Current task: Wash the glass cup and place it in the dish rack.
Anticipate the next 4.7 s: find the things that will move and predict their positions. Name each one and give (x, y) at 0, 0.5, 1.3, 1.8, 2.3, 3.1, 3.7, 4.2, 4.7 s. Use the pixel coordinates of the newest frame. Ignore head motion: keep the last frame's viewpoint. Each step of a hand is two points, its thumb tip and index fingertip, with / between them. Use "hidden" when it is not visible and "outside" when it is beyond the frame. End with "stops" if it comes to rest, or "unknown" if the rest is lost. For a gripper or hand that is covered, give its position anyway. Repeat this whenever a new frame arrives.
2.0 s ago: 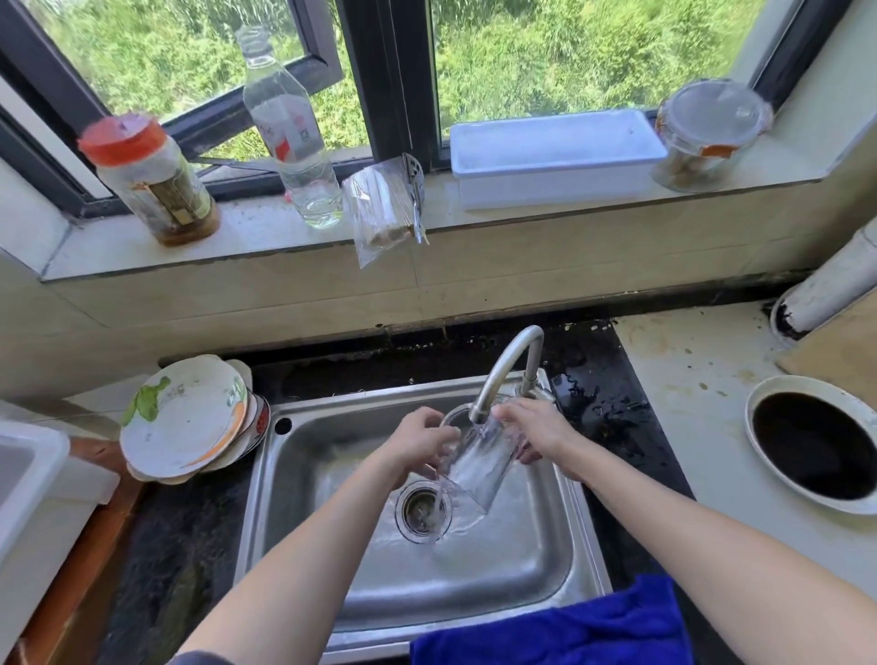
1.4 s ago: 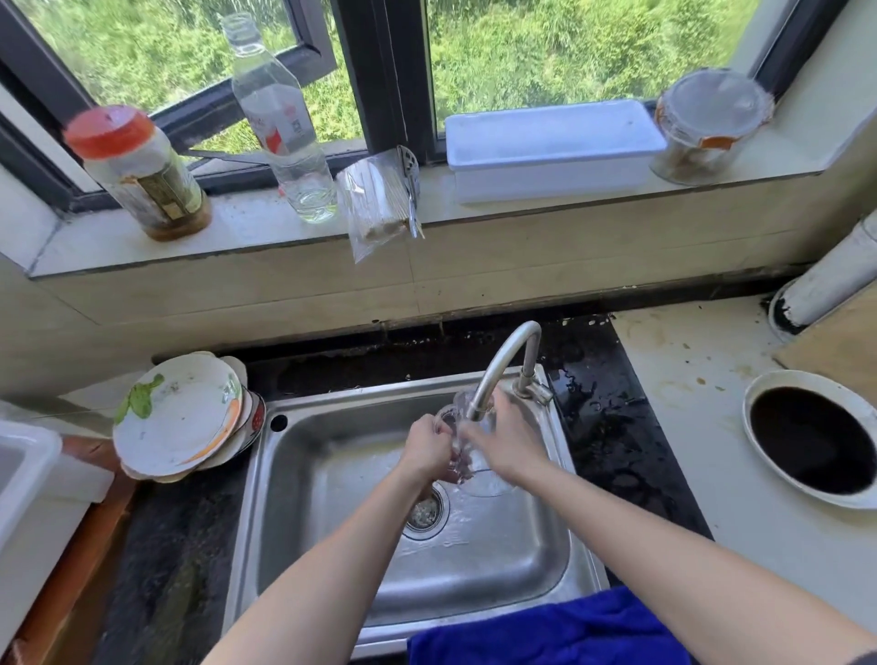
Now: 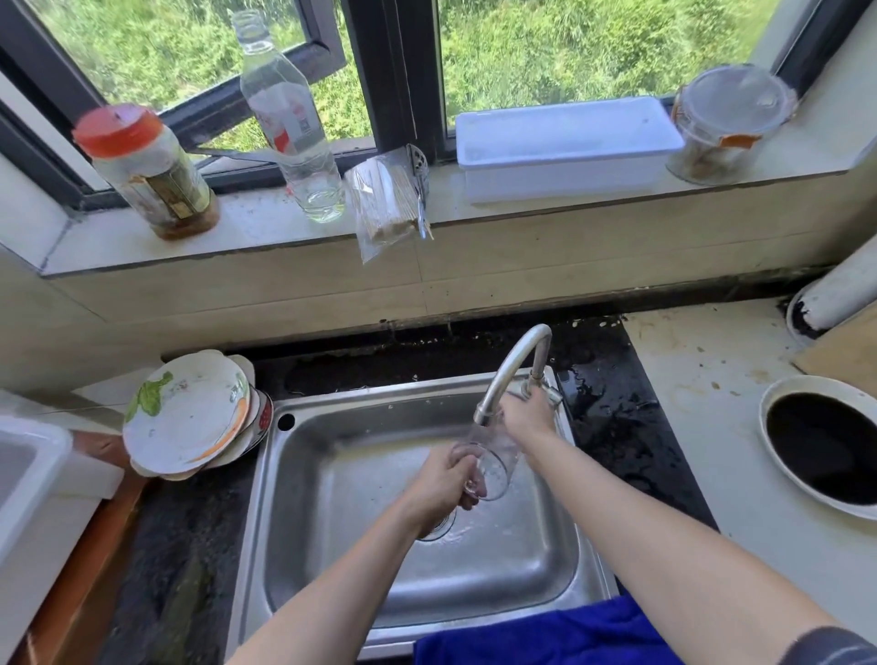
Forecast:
clear glass cup with handle: (486, 459) (454, 448) (461, 438) (495, 448) (520, 457) (502, 448) (477, 462) (465, 458) (459, 452)
left hand: (471, 457)/(487, 461) (452, 459)/(462, 462) (459, 461)/(474, 470) (445, 389)/(456, 403) (493, 408)/(480, 424) (465, 419)/(467, 442) (454, 444)/(457, 462) (443, 461)/(438, 465) (428, 462)/(425, 463)
right hand: (497, 396)/(524, 383) (459, 403)/(469, 413) (476, 406)/(487, 438) (505, 417)/(493, 439) (521, 428)/(515, 447) (497, 434)/(511, 412) (463, 439)/(476, 421) (479, 413)/(467, 416) (464, 423)/(471, 411)

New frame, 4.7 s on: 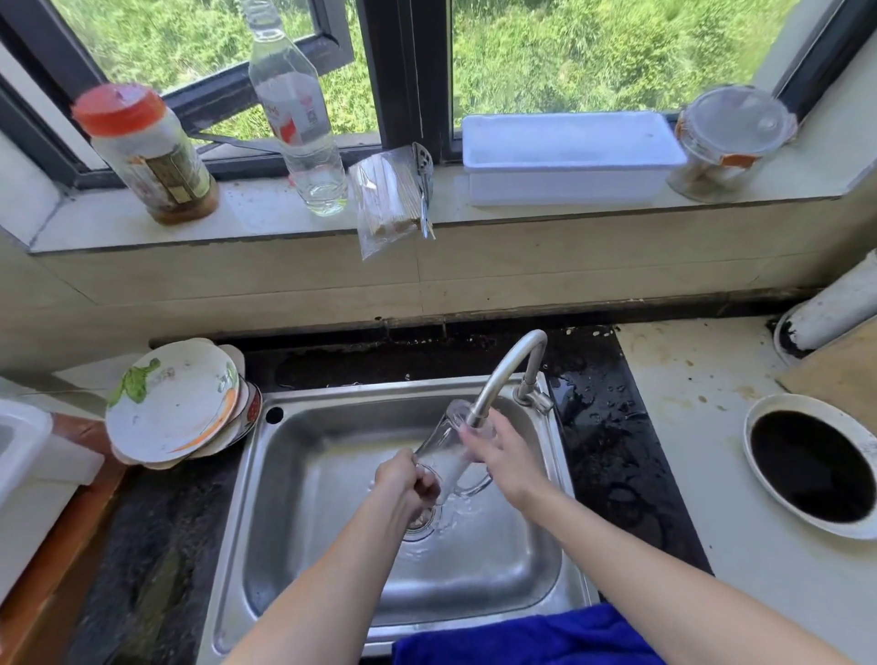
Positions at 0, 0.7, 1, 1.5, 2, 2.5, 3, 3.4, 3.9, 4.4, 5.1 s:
clear glass cup with handle: (449, 452) (493, 452) (504, 445) (468, 442) (483, 444) (497, 478) (473, 497) (481, 551) outside hidden hidden
left hand: (417, 462)/(414, 462) (465, 438)/(470, 439) (465, 462)/(475, 446) (447, 467)/(453, 459) (463, 457)/(470, 447) (417, 508)/(430, 484) (385, 519)/(395, 509) (387, 530)/(399, 527) outside unknown
right hand: (456, 424)/(464, 412) (509, 428)/(490, 458) (537, 420)/(535, 434) (538, 401)/(542, 410) (543, 392)/(549, 410) (481, 468)/(492, 419) (452, 519)/(457, 449) (451, 566)/(480, 504) outside unknown

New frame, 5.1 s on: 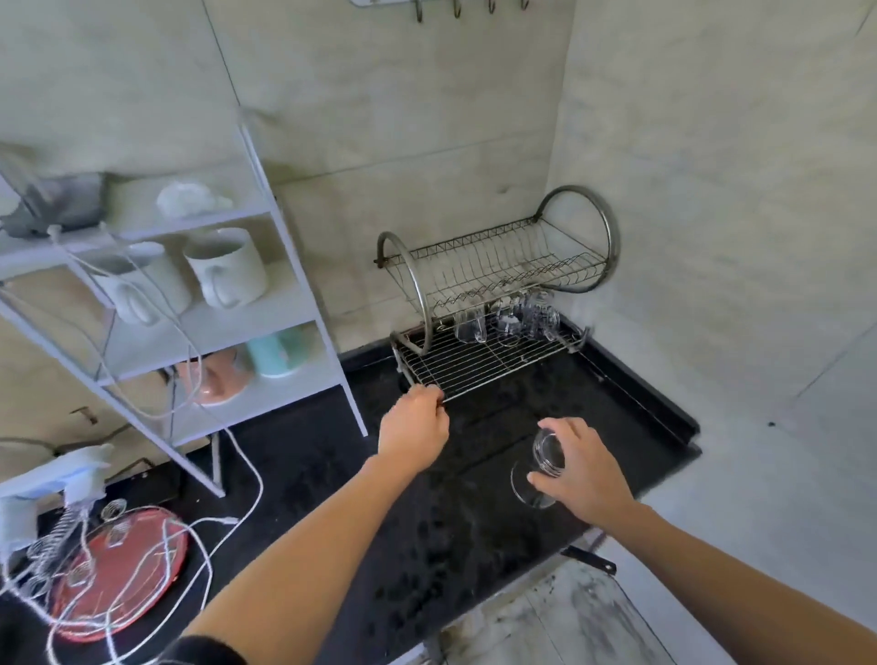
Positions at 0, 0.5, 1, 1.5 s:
clear glass cup with handle: (541, 465) (514, 352) (463, 333) (460, 335)
left hand: (440, 402)/(442, 399) (430, 292)/(400, 277) (424, 299)/(419, 304) (425, 300)/(419, 302)
right hand: (528, 475)/(538, 426) (506, 364)/(503, 328) (459, 347)/(452, 315) (466, 351)/(461, 331)

